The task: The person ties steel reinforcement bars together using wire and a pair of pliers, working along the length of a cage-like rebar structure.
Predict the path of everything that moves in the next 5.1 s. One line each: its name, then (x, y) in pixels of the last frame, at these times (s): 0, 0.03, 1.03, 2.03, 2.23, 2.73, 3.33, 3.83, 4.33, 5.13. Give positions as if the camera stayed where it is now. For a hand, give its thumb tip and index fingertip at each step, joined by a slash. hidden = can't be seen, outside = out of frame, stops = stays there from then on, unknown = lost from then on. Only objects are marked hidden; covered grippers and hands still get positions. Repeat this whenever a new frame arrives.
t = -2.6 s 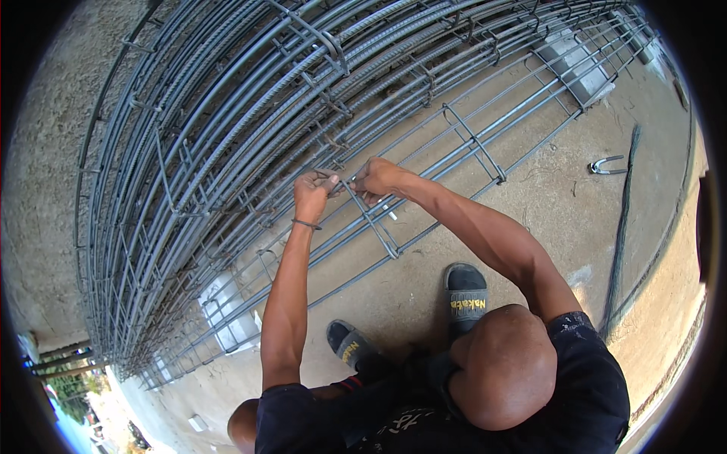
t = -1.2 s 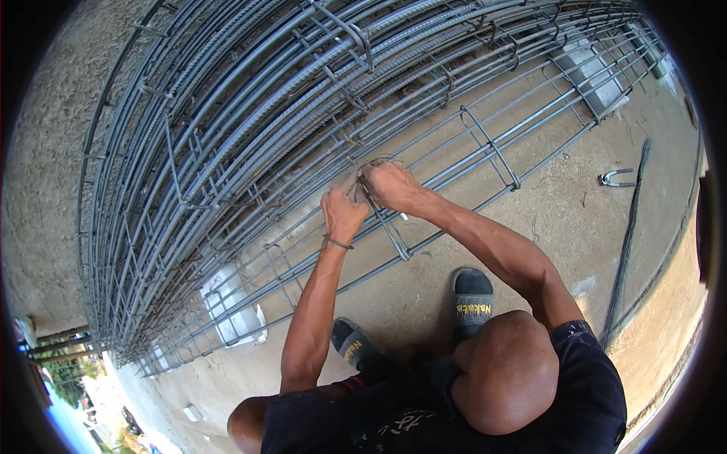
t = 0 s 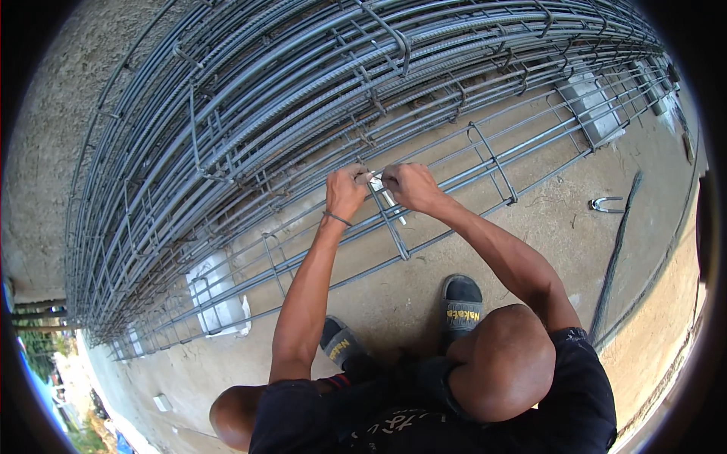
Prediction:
black-handled steel pincer pliers: (605, 204) (605, 204) (605, 204) (600, 201) (598, 203) (586, 221) (444, 161) (389, 158) (384, 163) (381, 160)
short piece of thin tie wire: (376, 175) (377, 175) (360, 169) (347, 179) (349, 179) (358, 174) (378, 167) stops
left hand: (370, 177)/(365, 172) (369, 176)/(365, 172) (367, 171)/(366, 167) (346, 182)/(346, 181) (348, 180)/(348, 180) (357, 175)/(355, 178) (376, 164)/(377, 164) (379, 167)/(386, 165) (374, 173)/(387, 163) (376, 175)/(388, 160)
right hand: (392, 185)/(391, 184) (391, 186)/(390, 185) (365, 155)/(367, 165) (596, 205)/(598, 195) (598, 207)/(599, 195) (577, 225)/(574, 210) (475, 168)/(462, 149) (420, 149)/(393, 137) (424, 150)/(390, 140) (416, 130)/(396, 124)

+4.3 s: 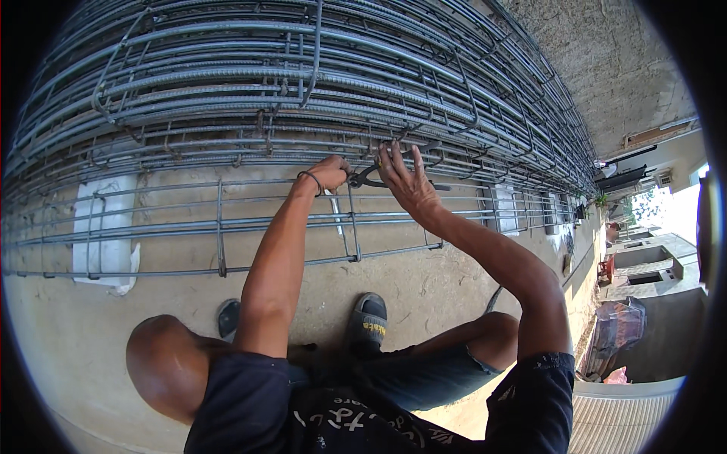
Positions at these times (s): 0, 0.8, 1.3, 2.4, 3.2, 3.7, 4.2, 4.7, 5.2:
left hand: (339, 179)/(350, 177) (342, 182)/(354, 175) (339, 169)/(344, 160) (380, 167)/(384, 164) (367, 179)/(374, 173) (375, 179)/(375, 171) (371, 167)/(383, 164) (380, 163)/(386, 164) (382, 160)/(383, 165)
right hand: (401, 182)/(382, 161) (407, 166)/(396, 153) (412, 187)/(416, 186) (413, 187)/(404, 179) (409, 184)/(392, 162) (414, 180)/(405, 163) (421, 183)/(420, 180) (416, 187)/(421, 182) (428, 178)/(403, 160)

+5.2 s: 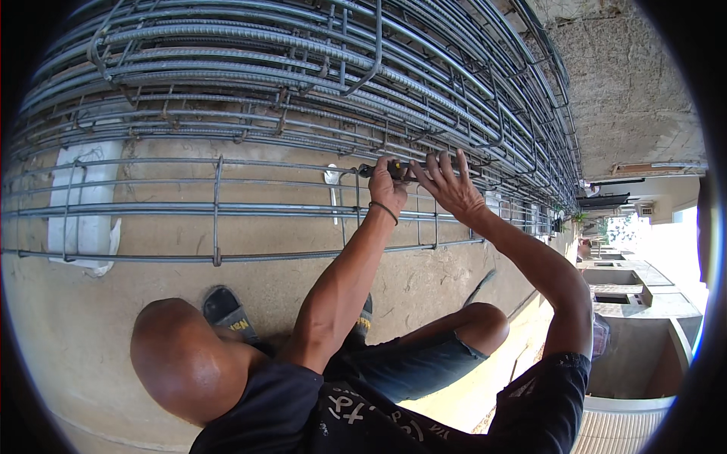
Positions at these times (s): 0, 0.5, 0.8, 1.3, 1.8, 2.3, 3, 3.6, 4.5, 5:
black-handled steel pincer pliers: (398, 170) (400, 171) (401, 172) (409, 175) (424, 177) (427, 207) (394, 169) stops
left hand: (390, 155)/(390, 160) (382, 151)/(387, 153) (376, 147)/(386, 155) (370, 158)/(387, 166) (385, 182)/(376, 174) (356, 174)/(358, 167) (345, 166)/(348, 160) (354, 165)/(359, 159) stops
right hand: (435, 181)/(415, 160) (434, 184)/(430, 171) (432, 189)/(436, 183) (438, 187)/(434, 173) (448, 188)/(451, 187) (453, 220)/(448, 211) (431, 182)/(426, 161) (428, 189)/(424, 164) (432, 188)/(419, 165) (425, 185)/(418, 164)

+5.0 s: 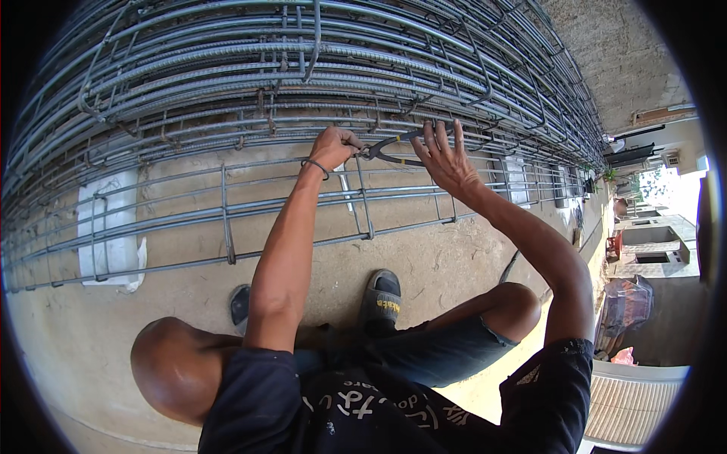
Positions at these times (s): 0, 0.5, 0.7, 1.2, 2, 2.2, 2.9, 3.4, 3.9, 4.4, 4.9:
black-handled steel pincer pliers: (398, 150) (395, 151) (392, 154) (401, 153) (400, 152) (408, 148) (404, 142) (405, 153) (414, 144) (417, 152) (413, 167)
left hand: (356, 150)/(361, 147) (355, 150)/(362, 147) (351, 149)/(359, 142) (385, 171)/(396, 138) (410, 151)/(410, 141) (411, 158)/(411, 138) (417, 152)/(402, 149) (420, 165)/(414, 147) (415, 160)/(410, 152) (412, 165)/(407, 155) (405, 167)/(406, 147)
right hand: (431, 157)/(418, 137) (433, 149)/(431, 140) (423, 154)/(434, 155) (429, 162)/(429, 159) (441, 154)/(427, 132) (440, 143)/(431, 125) (429, 142)/(405, 126) (429, 166)/(437, 158) (430, 136)/(423, 120) (428, 160)/(432, 146) (412, 186)/(419, 190)

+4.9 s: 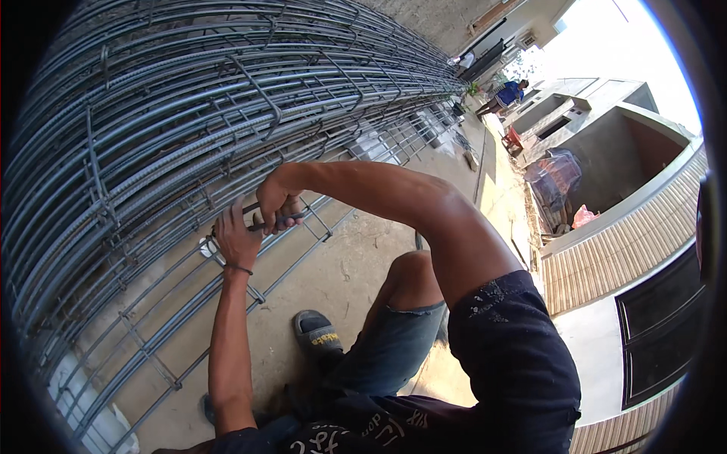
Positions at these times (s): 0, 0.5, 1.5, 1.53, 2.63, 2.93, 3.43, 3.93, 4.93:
black-handled steel pincer pliers: (253, 219) (258, 220) (243, 236) (243, 236) (260, 232) (256, 248) stops
short piece of thin tie wire: hidden hidden (205, 232) (205, 232) (220, 221) (199, 220) (196, 279) (182, 257) (179, 276)
left hand: (253, 217)/(243, 200) (241, 222)/(244, 210) (213, 244)/(215, 221) (215, 243)/(217, 219) (215, 222)/(212, 213) (200, 237)/(204, 239) (193, 307)/(194, 305) (164, 287)/(167, 270) (162, 294)/(159, 288)
right hand: (266, 233)/(274, 232) (270, 235)/(270, 226) (267, 232)/(262, 247) (267, 232)/(261, 248) (283, 265)/(276, 240) (231, 206)/(217, 183) (217, 277)/(207, 265) (191, 254)/(204, 257) (205, 275)/(196, 264)

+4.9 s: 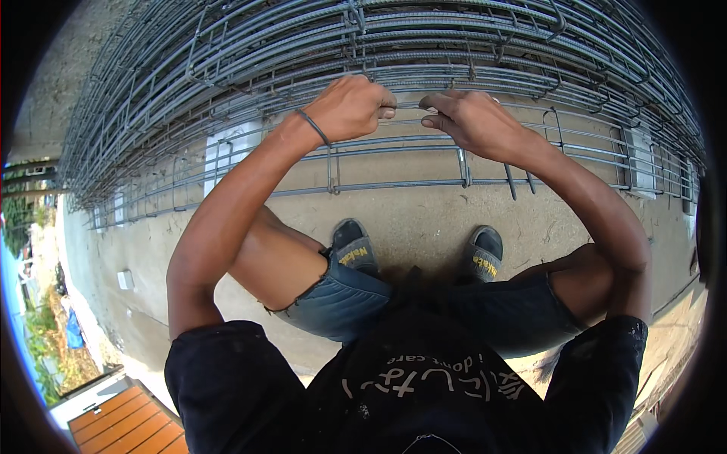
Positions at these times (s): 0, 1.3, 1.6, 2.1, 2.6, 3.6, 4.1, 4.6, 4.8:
short piece of thin tie wire: (408, 107) (334, 250) (346, 239) (366, 217) (359, 187) (356, 191) (350, 200) stops
left hand: (382, 111)/(383, 106) (303, 260)/(311, 258) (329, 245)/(335, 241) (349, 218)/(354, 216) (350, 187)/(349, 172) (353, 201)/(351, 193) (347, 200)/(354, 201) (353, 197)/(354, 197) (354, 200)/(356, 199)
right hand: (434, 120)/(431, 108) (357, 244)/(361, 247) (367, 247)/(359, 237) (388, 227)/(384, 221) (366, 195)/(363, 188) (361, 201)/(356, 190) (349, 204)/(348, 209) (350, 206)/(353, 206) (354, 205)/(357, 207)

